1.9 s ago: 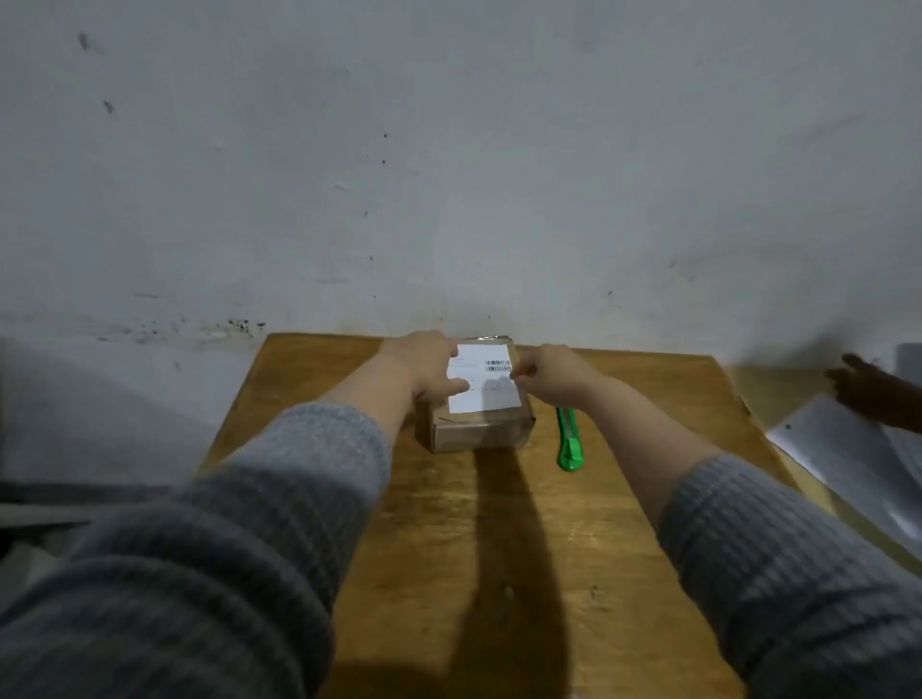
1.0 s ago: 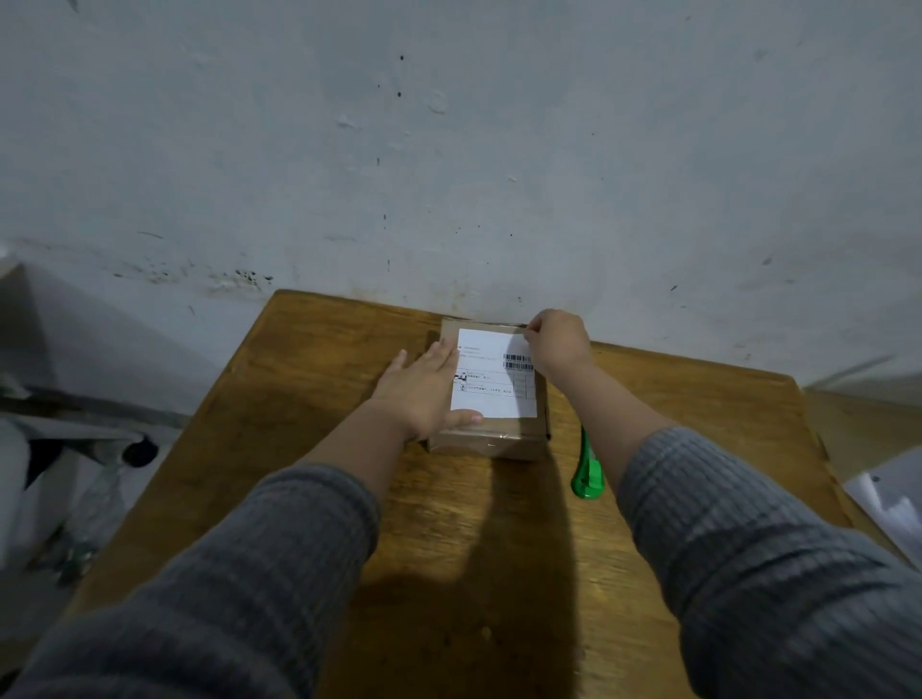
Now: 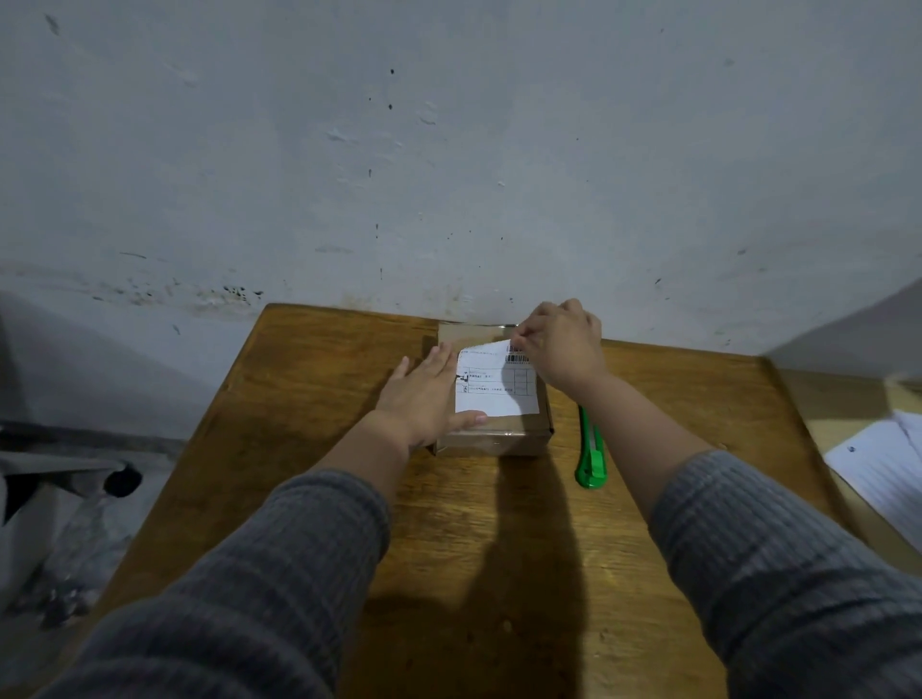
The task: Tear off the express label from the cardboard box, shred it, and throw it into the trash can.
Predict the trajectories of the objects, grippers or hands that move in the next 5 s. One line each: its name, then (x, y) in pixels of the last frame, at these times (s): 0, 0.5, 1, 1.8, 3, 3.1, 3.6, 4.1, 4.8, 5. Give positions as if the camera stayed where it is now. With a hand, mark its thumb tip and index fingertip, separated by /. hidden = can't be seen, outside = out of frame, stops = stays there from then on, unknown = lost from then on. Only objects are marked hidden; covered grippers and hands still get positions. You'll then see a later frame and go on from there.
white shipping label: (497, 379) (519, 360) (549, 483) outside outside outside outside outside outside outside
left hand: (487, 415)/(459, 341) (479, 368)/(463, 320) (555, 433)/(555, 437) outside outside outside outside outside outside outside
right hand: (515, 332)/(513, 336) (558, 317)/(552, 325) (587, 445)/(586, 418) outside outside outside outside outside outside outside

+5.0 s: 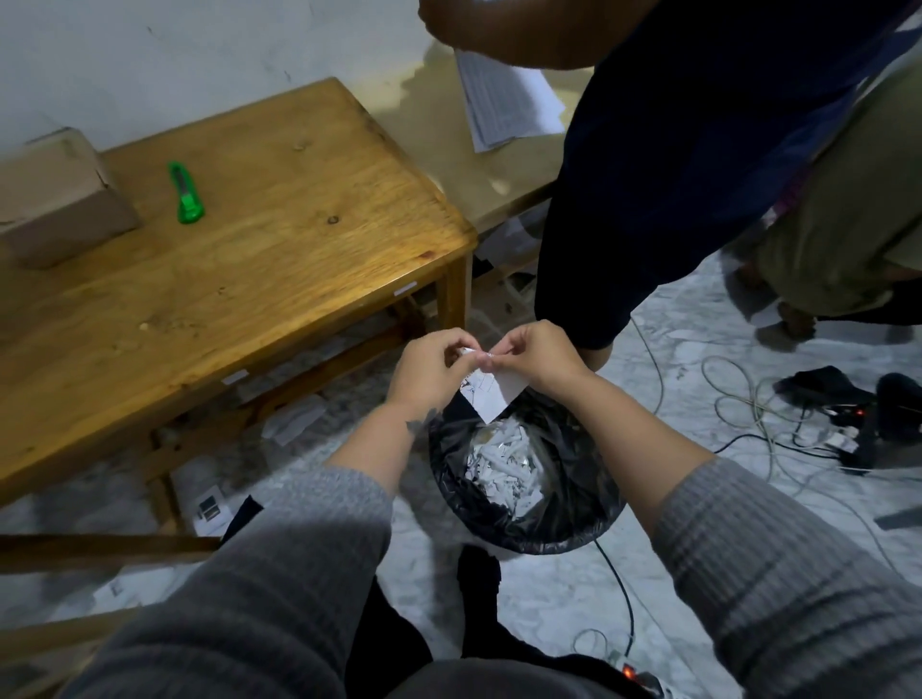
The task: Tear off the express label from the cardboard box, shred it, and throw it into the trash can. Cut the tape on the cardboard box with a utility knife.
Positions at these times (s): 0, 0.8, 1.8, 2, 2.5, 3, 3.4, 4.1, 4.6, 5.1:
white shipping label: (490, 389) (417, 391) (446, 479) (491, 468) (553, 446) hidden hidden hidden hidden hidden
left hand: (488, 354)/(485, 357) (402, 373)/(414, 372) (359, 466)/(367, 472) (453, 436)/(456, 436) (543, 448)/(529, 439) (509, 434)/(502, 426) (331, 384)/(332, 375) (24, 274)/(46, 266) (23, 181)/(29, 174) (36, 179)/outside
right hand: (477, 364)/(488, 369) (427, 368)/(428, 377) (446, 458)/(445, 461) (481, 442)/(476, 437) (546, 426)/(539, 422) (526, 409)/(518, 410) (365, 352)/(354, 353) (104, 248)/(111, 250) (164, 181)/(168, 164) (189, 190)/(189, 171)

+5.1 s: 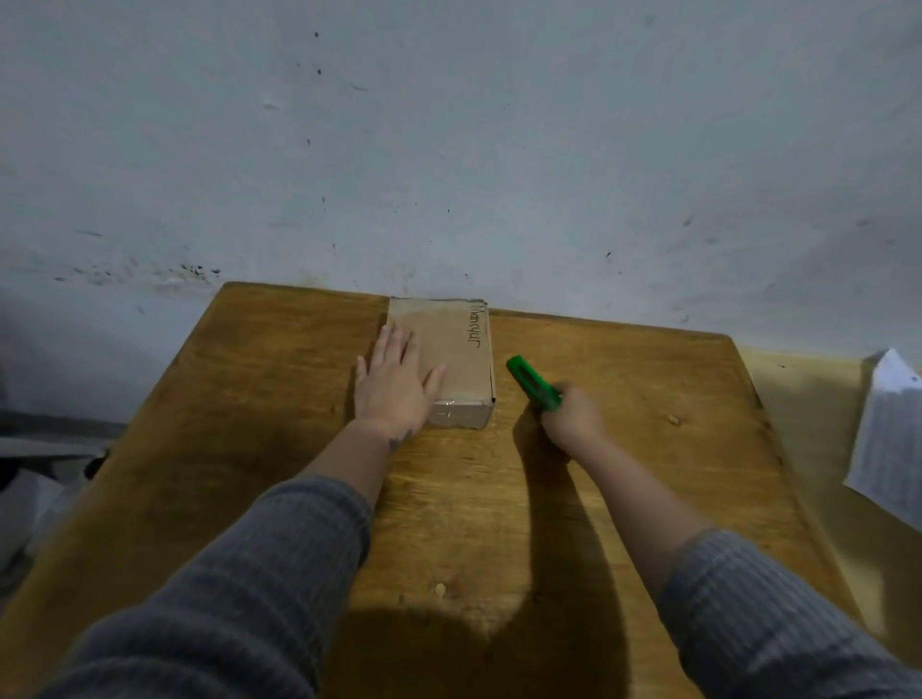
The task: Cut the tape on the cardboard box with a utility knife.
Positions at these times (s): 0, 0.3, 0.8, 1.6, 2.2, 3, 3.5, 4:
green utility knife: (534, 385) (524, 340) (474, 304) (448, 294) (498, 295) (510, 294) (531, 314) (453, 392)
left hand: (442, 361)/(414, 323) (423, 379)/(406, 341) (446, 354)/(402, 316) (452, 360)/(400, 317) (453, 362)/(401, 318) (454, 361)/(402, 317) (458, 363)/(405, 319) (393, 411)/(398, 347)
right hand: (547, 415)/(553, 385) (533, 367)/(527, 318) (499, 313)/(481, 289) (477, 286)/(448, 277) (527, 284)/(502, 276) (539, 288)/(518, 274) (557, 322)/(540, 300) (488, 400)/(464, 371)

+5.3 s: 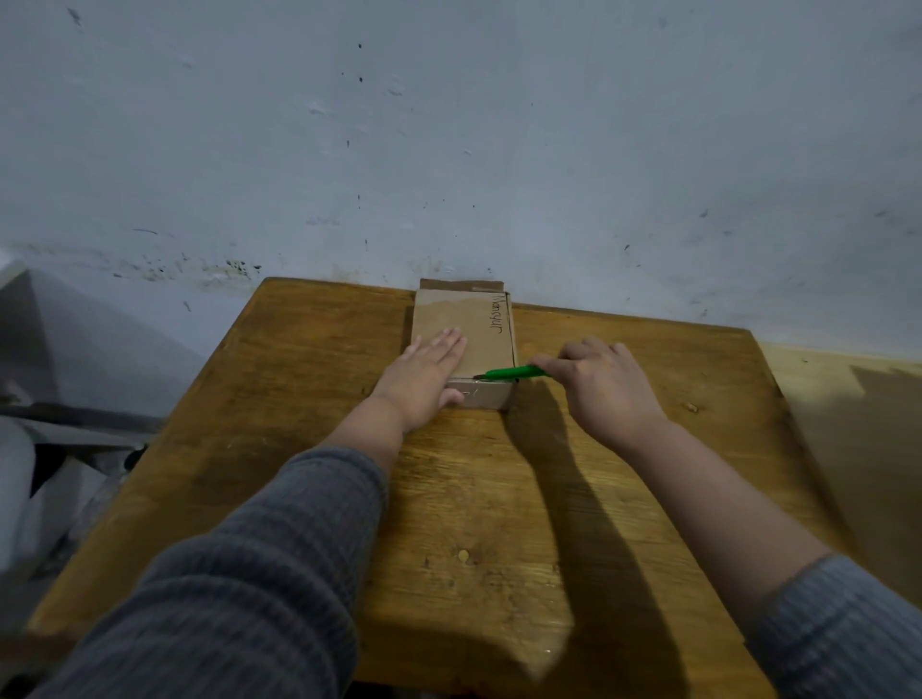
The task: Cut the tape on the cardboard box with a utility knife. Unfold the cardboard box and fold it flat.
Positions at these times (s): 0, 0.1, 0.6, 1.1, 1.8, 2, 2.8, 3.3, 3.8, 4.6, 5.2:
brown cardboard box: (464, 344) (463, 344) (464, 345) (468, 342) (468, 338) (467, 339) (459, 361) (450, 362) (456, 365) (462, 363) (462, 406)
green utility knife: (520, 372) (523, 372) (554, 377) (613, 345) (634, 388) (629, 385) (633, 397) stops
left hand: (465, 389)/(467, 326) (465, 389)/(466, 327) (466, 390)/(466, 327) (499, 384)/(478, 321) (502, 375)/(477, 320) (501, 374)/(477, 320) (482, 401)/(459, 336) (475, 403)/(450, 338) (480, 404)/(450, 339) (479, 402)/(450, 345) (449, 416)/(439, 358)
right hand: (561, 370)/(527, 342) (567, 368)/(531, 341) (589, 377)/(561, 349) (630, 358)/(627, 337) (632, 396)/(652, 387) (619, 389)/(642, 375) (536, 386)/(538, 376) (495, 398)/(508, 368) (541, 380)/(539, 353) (530, 330)/(529, 300) (549, 376)/(543, 353)

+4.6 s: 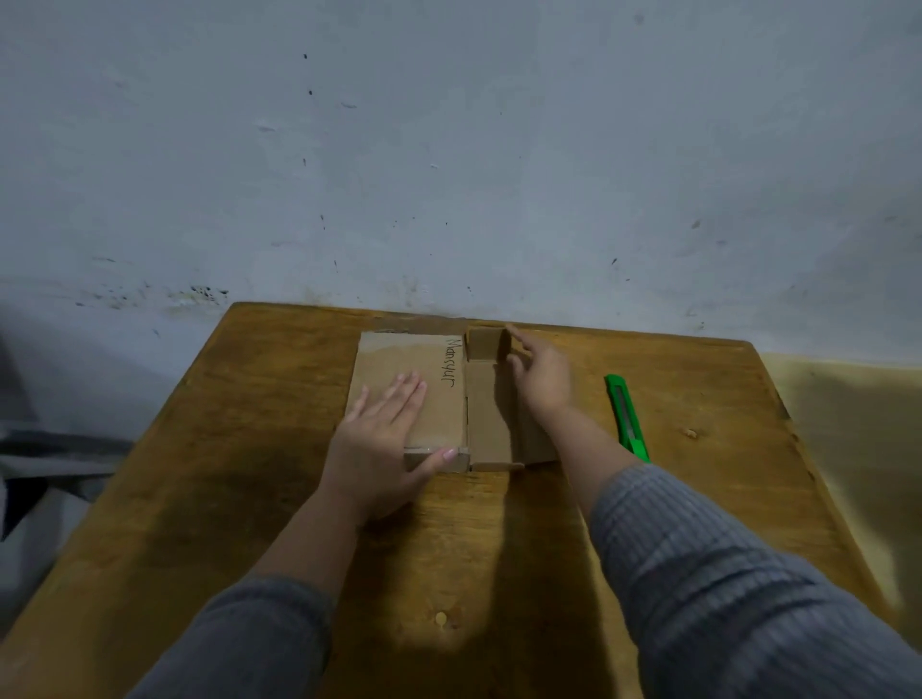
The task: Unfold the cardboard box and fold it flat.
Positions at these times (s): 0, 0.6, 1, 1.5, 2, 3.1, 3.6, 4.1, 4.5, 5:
brown cardboard box: (439, 398) (439, 447) (419, 554) (405, 582) (404, 578) (429, 488) (426, 501) (436, 545) stops
left hand: (455, 446)/(425, 380) (422, 464)/(412, 396) (350, 543)/(316, 470) (337, 546)/(344, 483) (329, 546)/(329, 481) (299, 540)/(311, 498) (317, 533)/(312, 477) (321, 557)/(306, 498) (362, 540)/(359, 484) (356, 542)/(362, 507)
right hand: (514, 357)/(512, 323) (535, 408)/(528, 383) (557, 582)/(565, 549) (510, 643)/(515, 600) (515, 516)/(527, 485) (520, 363)/(527, 348) (413, 517)/(437, 472) (377, 625)/(415, 547) (381, 613)/(415, 547) (380, 617)/(414, 547)

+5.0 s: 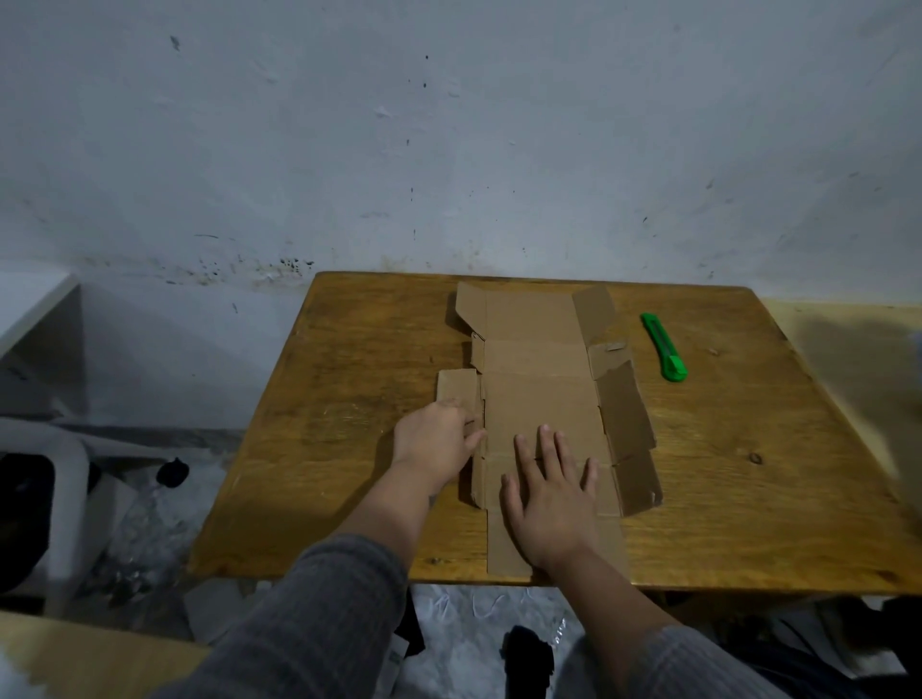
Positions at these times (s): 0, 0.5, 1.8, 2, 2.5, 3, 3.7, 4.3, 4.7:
brown cardboard box: (543, 419) (540, 419) (536, 418) (536, 414) (534, 402) (537, 398) stops
left hand: (484, 422)/(478, 403) (424, 415)/(411, 385) (526, 419)/(473, 368) (527, 412)/(470, 359) (528, 401)/(470, 351) (527, 398)/(465, 345) (501, 456)/(442, 397) (545, 312)/(537, 254) (542, 332)/(541, 273)
right hand: (511, 472)/(523, 430) (509, 471)/(522, 430) (601, 349)/(622, 326) (600, 322)/(614, 303) (596, 297)/(605, 285) (606, 295)/(618, 283) (623, 337)/(640, 314) (627, 355)/(647, 327) (626, 299)/(627, 283)

